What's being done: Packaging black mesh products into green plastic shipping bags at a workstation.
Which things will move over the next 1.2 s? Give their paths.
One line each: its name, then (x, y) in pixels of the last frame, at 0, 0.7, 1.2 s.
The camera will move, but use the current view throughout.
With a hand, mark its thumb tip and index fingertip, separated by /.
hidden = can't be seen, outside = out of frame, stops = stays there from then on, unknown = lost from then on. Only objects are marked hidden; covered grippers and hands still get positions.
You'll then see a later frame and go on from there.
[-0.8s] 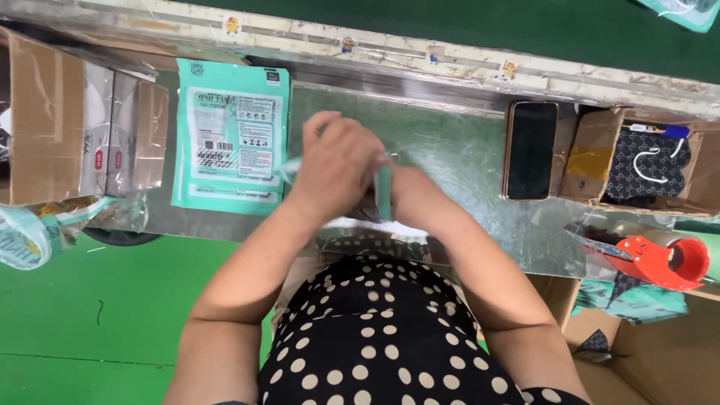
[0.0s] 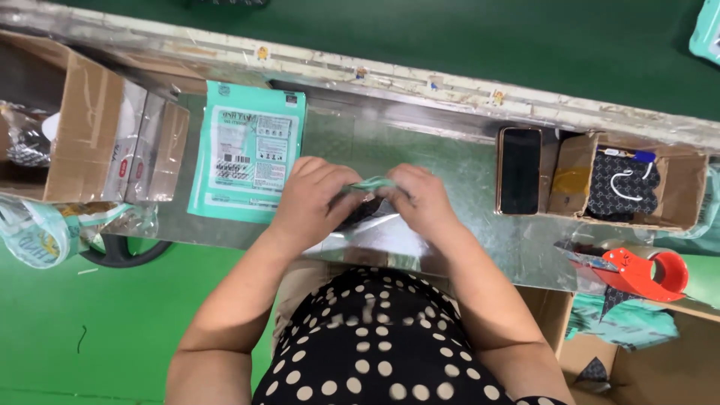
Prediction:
green plastic bag with black mesh product: (367, 200) (551, 51) outside
left hand: (356, 192)/(356, 185) (255, 48)/(233, 27) outside
right hand: (383, 193)/(383, 187) (451, 160)/(445, 159) (397, 177)/(401, 172)

